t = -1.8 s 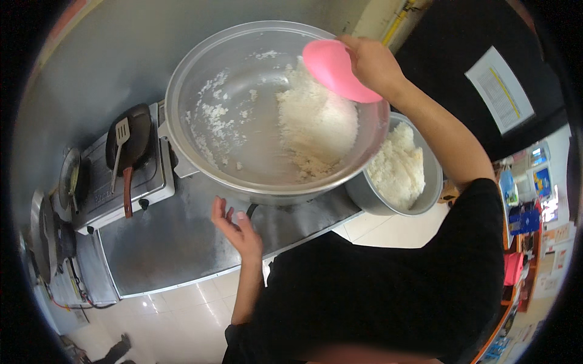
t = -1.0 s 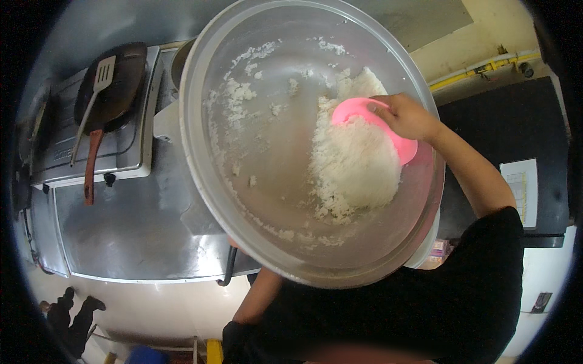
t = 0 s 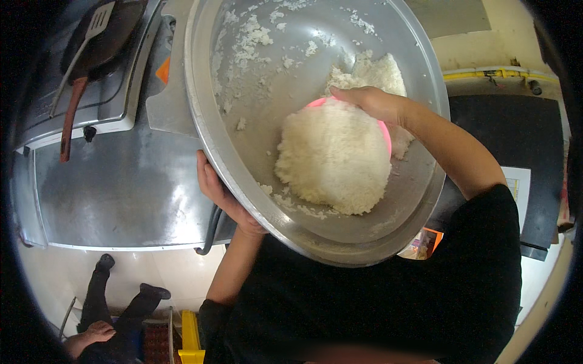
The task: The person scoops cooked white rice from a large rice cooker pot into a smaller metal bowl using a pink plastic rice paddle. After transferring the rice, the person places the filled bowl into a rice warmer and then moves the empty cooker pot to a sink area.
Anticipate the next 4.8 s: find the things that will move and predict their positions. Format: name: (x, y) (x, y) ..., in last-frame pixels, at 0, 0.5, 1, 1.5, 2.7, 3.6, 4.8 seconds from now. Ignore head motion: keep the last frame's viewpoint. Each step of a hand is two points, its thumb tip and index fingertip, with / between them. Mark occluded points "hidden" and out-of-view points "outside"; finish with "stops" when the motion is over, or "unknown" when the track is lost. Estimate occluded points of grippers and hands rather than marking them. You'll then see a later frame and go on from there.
pink plastic plate: (344, 138) (326, 137) (349, 103) (476, 206) (391, 184) (399, 223) (435, 194)
left hand: (257, 202)/(204, 165) (260, 194)/(197, 163) (213, 234)/(195, 206) (187, 207)/(179, 177) (294, 235)/(288, 228) (266, 233)/(258, 221) (256, 241)/(250, 230)
right hand: (328, 88)/(329, 103) (330, 88)/(322, 101) (360, 43)/(338, 63) (501, 195)/(493, 192) (405, 181)/(401, 174) (415, 228)/(414, 217) (445, 205)/(448, 193)

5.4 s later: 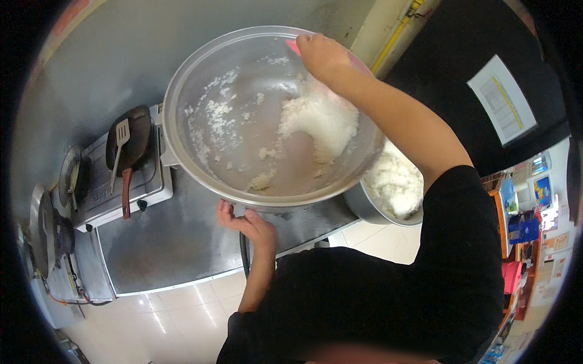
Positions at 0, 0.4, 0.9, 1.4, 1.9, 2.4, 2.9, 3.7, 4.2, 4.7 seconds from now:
pink plastic plate: (305, 51) (314, 79) (312, 85) (313, 100) (318, 115) (279, 142) (307, 99) (429, 157) (394, 178) (399, 140)
left hand: (247, 207)/(222, 202) (258, 211)/(230, 199) (250, 213)/(231, 198) (243, 217)/(223, 201) (229, 216)/(211, 200) (231, 202)/(207, 197) (230, 248)/(220, 240) (261, 251)/(252, 245) (346, 240)/(347, 240) (364, 225)/(363, 231)
right hand: (302, 51)/(305, 44) (289, 62)/(306, 58) (286, 67)/(307, 65) (282, 81)/(305, 72) (281, 97)/(300, 96) (247, 112)/(266, 123) (293, 65)/(293, 69) (427, 136)/(434, 133) (409, 170)/(399, 162) (409, 128)/(398, 123)

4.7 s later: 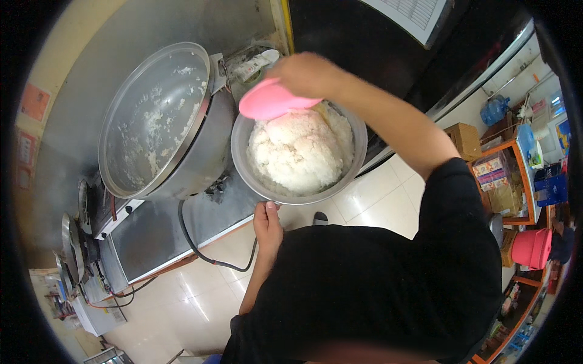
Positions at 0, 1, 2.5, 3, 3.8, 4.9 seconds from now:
pink plastic plate: (278, 99) (312, 110) (316, 85) (286, 90) (311, 87) (330, 129)
right hand: (285, 81)/(273, 80) (327, 99)/(319, 90) (342, 80)/(327, 67) (302, 80)/(288, 75) (327, 92)/(323, 83) (341, 106)/(336, 100)

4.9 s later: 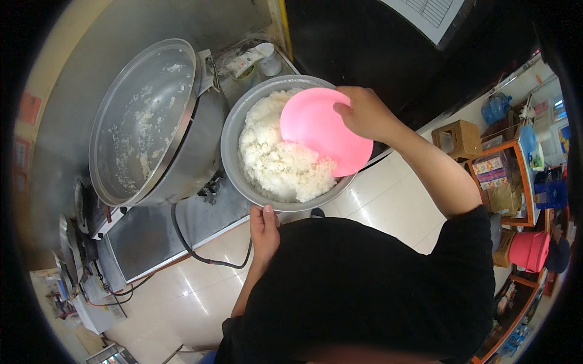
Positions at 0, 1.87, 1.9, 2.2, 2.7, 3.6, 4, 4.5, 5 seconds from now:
pink plastic plate: (326, 131) (335, 115) (335, 115) (337, 118) (341, 119) (319, 107) (277, 174) (229, 355) outside
left hand: (268, 206)/(271, 208) (268, 202)/(269, 205) (268, 202)/(269, 205) (266, 202)/(268, 205) (265, 204)/(268, 209) (247, 258)/(255, 261) (244, 291)/(254, 290) outside (356, 338)/(362, 334)
right hand: (339, 107)/(333, 99) (352, 97)/(350, 87) (352, 97)/(351, 87) (360, 99)/(359, 92) (366, 114)/(364, 106) (353, 101)/(341, 97) (305, 160)/(291, 155) (225, 353)/(225, 353) outside

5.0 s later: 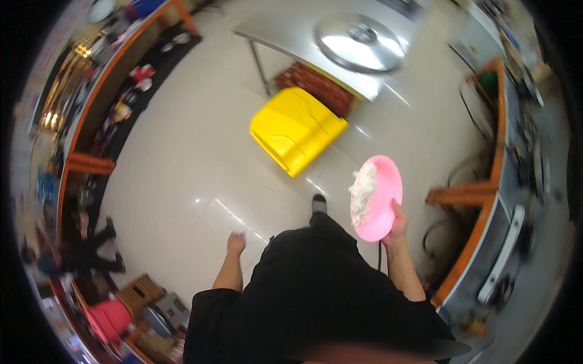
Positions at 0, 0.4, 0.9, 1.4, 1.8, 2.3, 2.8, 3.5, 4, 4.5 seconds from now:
pink plastic plate: (376, 197) (290, 132) (230, 130) (235, 76) (239, 88) (232, 105) (265, 128) (300, 127) (286, 143) (236, 175)
left hand: (247, 235)/(240, 235) (238, 288)/(241, 297) (166, 225)/(167, 233) (170, 175)/(171, 185) (160, 130)/(156, 137) (180, 73)/(179, 75) (160, 91)/(159, 92) (166, 88)/(169, 89) (153, 97)/(158, 97) (188, 80)/(190, 81)
right hand: (393, 199)/(378, 191) (297, 117)/(283, 126) (233, 117)/(225, 126) (240, 67)/(233, 72) (245, 85)/(242, 83) (237, 114)/(242, 109) (261, 141)/(265, 139) (290, 135)/(307, 131) (272, 151)/(281, 157) (228, 188)/(226, 182)

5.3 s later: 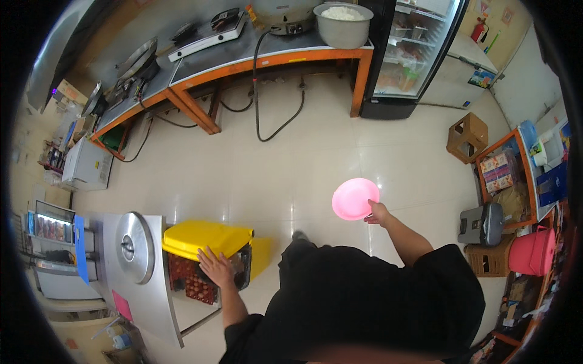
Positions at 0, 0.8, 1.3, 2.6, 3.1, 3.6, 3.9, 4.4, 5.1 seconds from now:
pink plastic plate: (355, 199) (390, 30) (339, 8) (356, 11) (362, 13) (359, 13) (364, 14) (338, 12) (257, 90)
yellow trash bin lid: (206, 239) (211, 229) (213, 223) stops
left hand: (220, 255)/(205, 249) (268, 100)/(264, 102) (275, 152)/(269, 159) (282, 132)/(279, 136) (282, 125)/(278, 127) (283, 129)/(279, 133) (283, 126)/(280, 131) (283, 115)/(281, 125) (223, 118)/(234, 103)
right hand: (367, 200)/(366, 206) (403, 36)/(406, 35) (350, 4)/(347, 0) (362, 7)/(362, 7) (371, 12)/(373, 12) (370, 11)/(372, 13) (374, 16)/(376, 17) (351, 10)/(347, 12) (269, 74)/(264, 82)

